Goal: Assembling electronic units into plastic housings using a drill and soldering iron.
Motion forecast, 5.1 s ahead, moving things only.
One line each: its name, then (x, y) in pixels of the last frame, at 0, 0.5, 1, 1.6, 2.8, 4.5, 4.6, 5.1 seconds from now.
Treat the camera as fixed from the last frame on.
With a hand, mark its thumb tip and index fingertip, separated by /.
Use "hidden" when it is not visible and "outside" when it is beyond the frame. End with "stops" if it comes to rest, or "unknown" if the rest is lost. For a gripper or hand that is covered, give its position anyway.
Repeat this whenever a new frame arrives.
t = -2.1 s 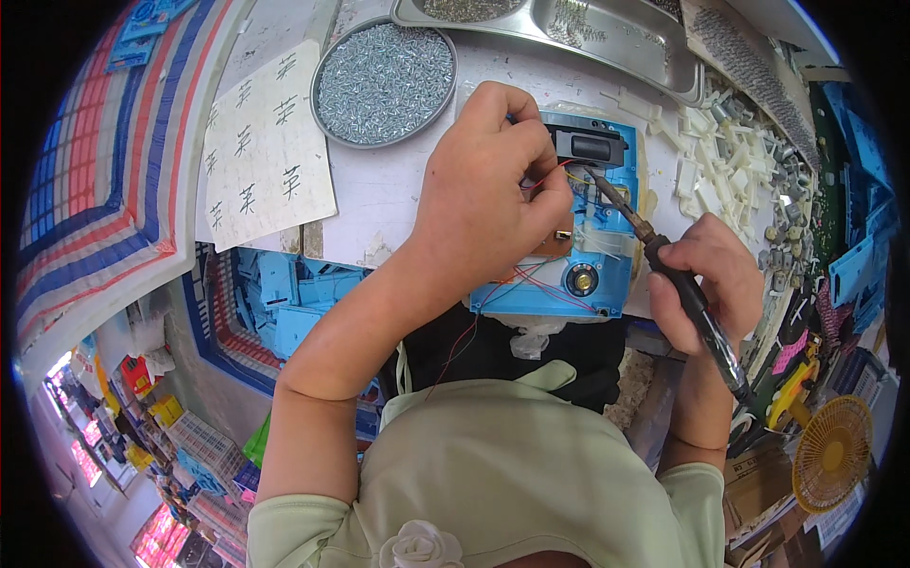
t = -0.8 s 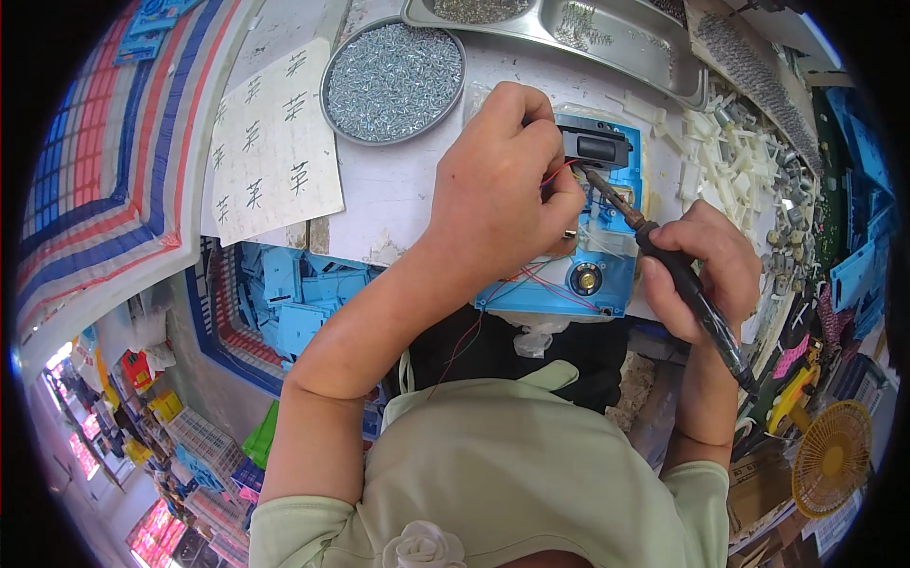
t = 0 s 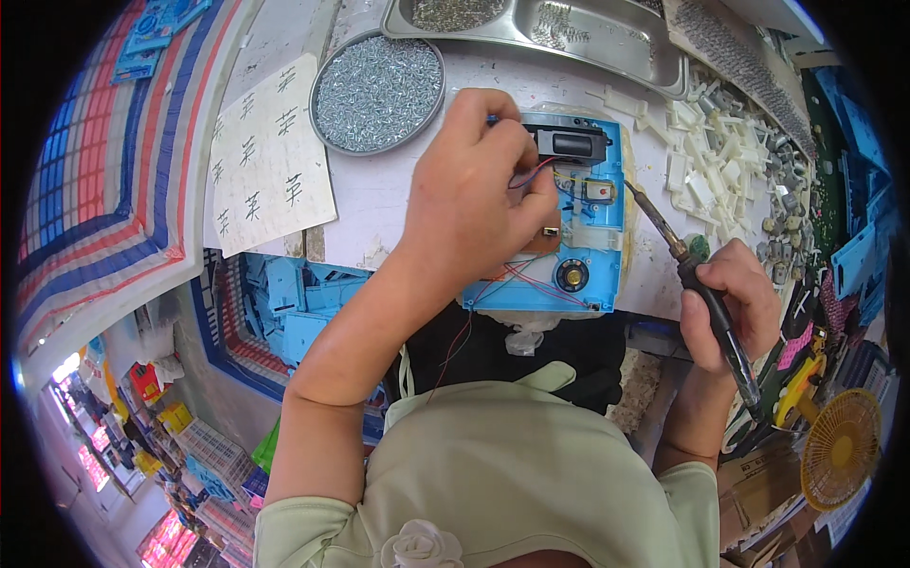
black-handled soldering iron: (700, 285) (720, 250) (709, 313) (677, 296) (727, 298) (835, 393) (827, 431) (822, 346)
left hand: (535, 171)/(524, 158) (572, 230)/(576, 217) (549, 262)/(561, 253) (548, 259)/(562, 249) (550, 259)/(568, 249) (539, 256)/(553, 246) (530, 261)/(548, 251) (509, 248)/(530, 229)
right hand: (683, 292)/(706, 267) (683, 282)/(719, 235) (700, 329)/(706, 296) (663, 310)/(662, 281) (730, 316)/(730, 278) (831, 406)/(835, 404) (828, 428)/(828, 432) (813, 372)/(815, 345)

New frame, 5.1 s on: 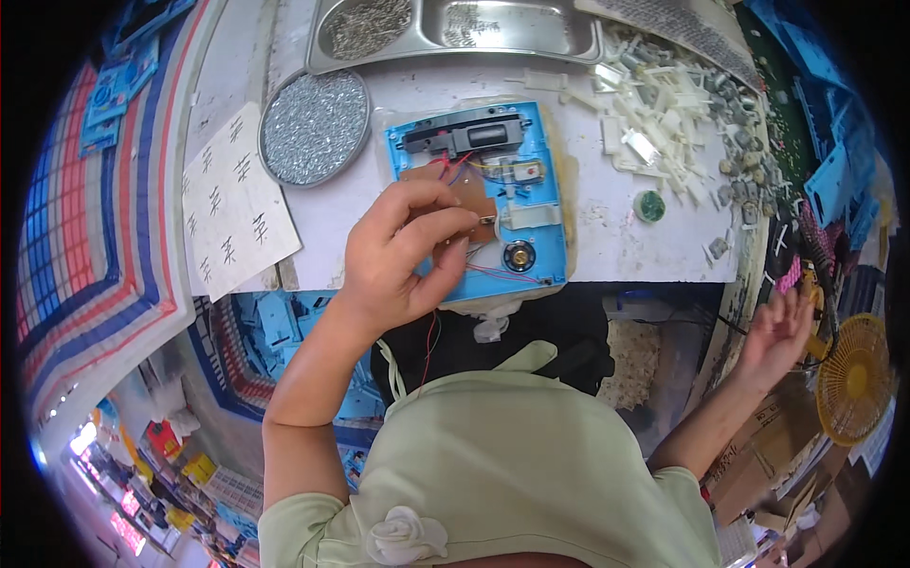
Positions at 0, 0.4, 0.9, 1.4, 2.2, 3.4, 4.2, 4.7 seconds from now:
blue plastic back cover: hidden hidden hidden hidden hidden hidden (345, 122) (403, 130)
left hand: (460, 243)/(473, 222) (469, 229)/(490, 212) (510, 212)/(522, 178) (528, 215)/(540, 179) (509, 216)/(528, 176) (523, 160)/(535, 128) (286, 165)/(297, 123) (353, 168)/(362, 127)
right hand: (807, 309)/(805, 281) (549, 172)/(571, 169) (559, 172)/(573, 173) (568, 166)/(579, 174) (552, 173)/(568, 176) unknown

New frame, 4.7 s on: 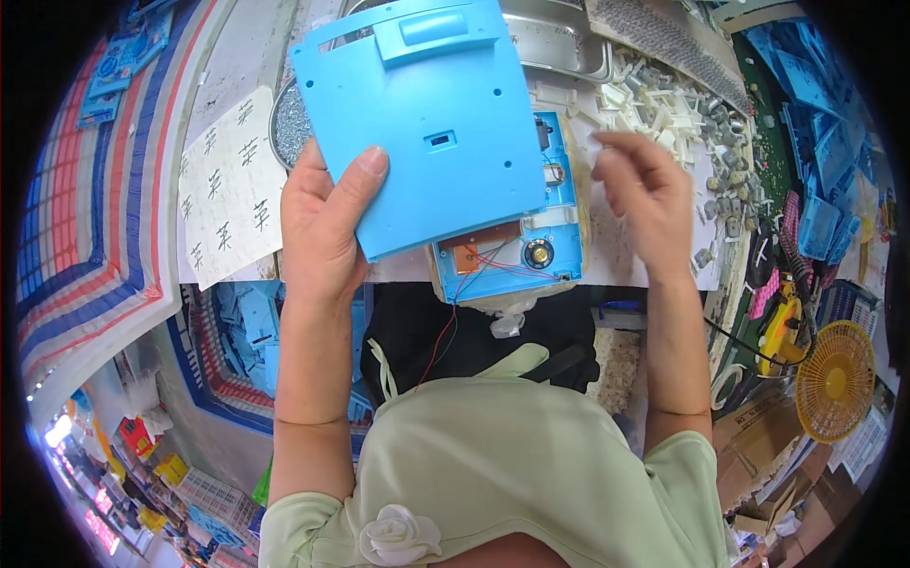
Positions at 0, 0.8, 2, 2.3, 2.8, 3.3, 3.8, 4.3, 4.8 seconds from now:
blue plastic back cover: (424, 125) (497, 207) stops
left hand: (376, 155)/(382, 119) (472, 238)/(414, 160) (317, 119)/(304, 132) (417, 150)/(399, 160) (455, 163)/(421, 162) (337, 136)/(327, 130) (342, 144)/(341, 141) (546, 256)/(548, 247) (408, 163)/(408, 144)
right hand: (582, 163)/(587, 133) (567, 240)/(557, 188) (360, 70)/(363, 64) (574, 87)/(575, 100) (561, 114)/(551, 108) (503, 83)/(484, 63) (374, 72)/(384, 63) (558, 199)/(560, 188) (614, 127)/(612, 108)

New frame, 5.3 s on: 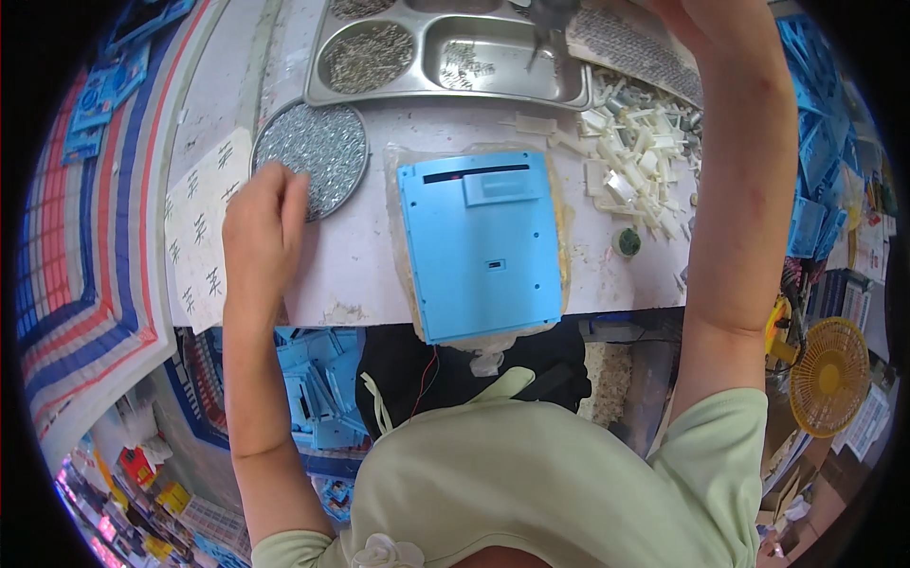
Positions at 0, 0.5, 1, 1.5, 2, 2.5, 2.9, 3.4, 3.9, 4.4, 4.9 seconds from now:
gray electric drill driver: (557, 14) (762, 296) (704, 307) (737, 363) (676, 435) (673, 399) (698, 316) (673, 103) (672, 280) (470, 72) (424, 66)
left hand: (311, 189)/(298, 193) (536, 287)/(541, 276) (438, 230)/(428, 204) (279, 138)/(278, 130) (493, 292)/(484, 283) (496, 293)/(490, 279) (497, 297)/(493, 280) (496, 296)/(494, 280) (484, 278)/(477, 263) (450, 279)/(435, 271) (475, 286)/(459, 285)

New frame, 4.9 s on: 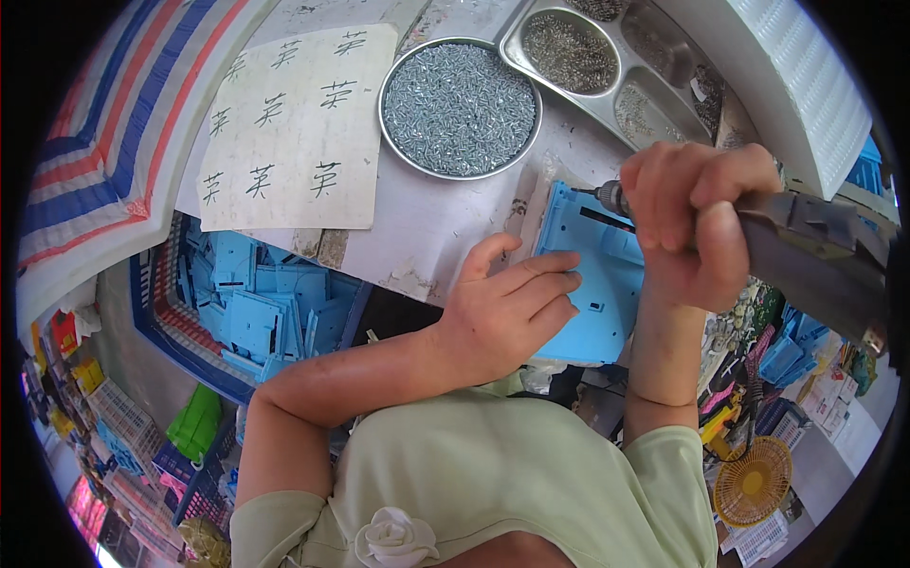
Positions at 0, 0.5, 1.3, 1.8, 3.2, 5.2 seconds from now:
gray electric drill driver: (779, 244) (791, 319) (793, 337) (766, 235) (726, 475) (775, 488)
left hand: (562, 312)/(556, 308) (556, 250)/(541, 241) (556, 266)/(553, 258) (561, 312)/(558, 311) (533, 277)/(542, 252) (580, 318)/(617, 304)
right hand: (710, 212)/(699, 182) (803, 345)/(794, 283) (789, 349)/(785, 304) (678, 201)/(668, 188) (692, 492)/(704, 414) (729, 431)/(733, 396)

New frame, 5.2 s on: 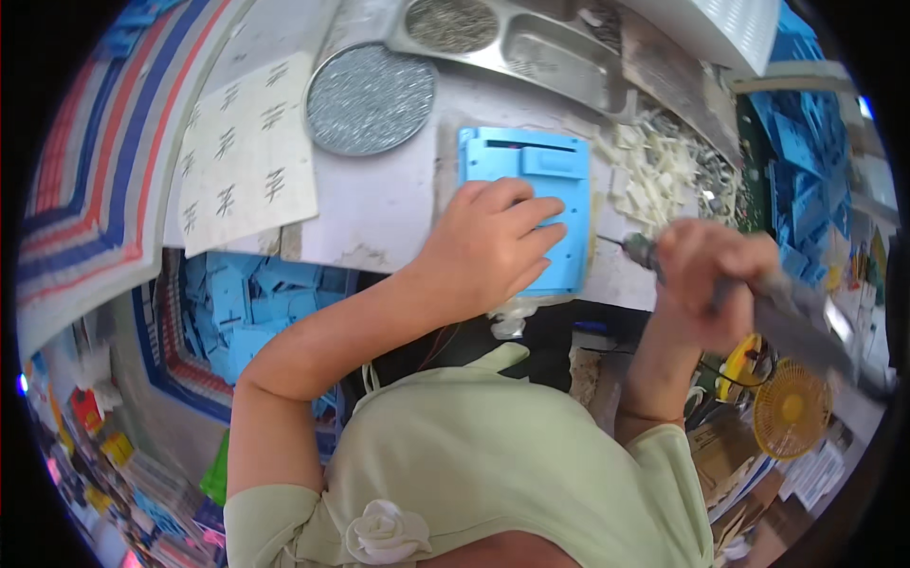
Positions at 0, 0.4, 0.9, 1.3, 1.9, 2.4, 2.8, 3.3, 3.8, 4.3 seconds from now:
gray electric drill driver: (775, 305) (783, 282) (781, 291) (792, 320) (848, 224) (877, 215) (859, 215) hidden hidden hidden
blue plastic housing with brown circuit board: hidden hidden hidden hidden hidden hidden hidden (439, 184) (524, 223) (513, 212)
left hand: (532, 254)/(562, 227) (530, 259)/(557, 233) (531, 260)/(559, 233) (513, 176)/(517, 135) (240, 250)/(235, 242) unknown
right hand: (709, 303)/(701, 266) (731, 276)/(718, 247) (705, 271)/(701, 255) (758, 306)/(744, 259) (790, 207)/(775, 173) (793, 263)/(783, 241) (798, 232)/(797, 180) (549, 126)/(468, 144) (588, 226)/(597, 194) (563, 203)/(573, 200)

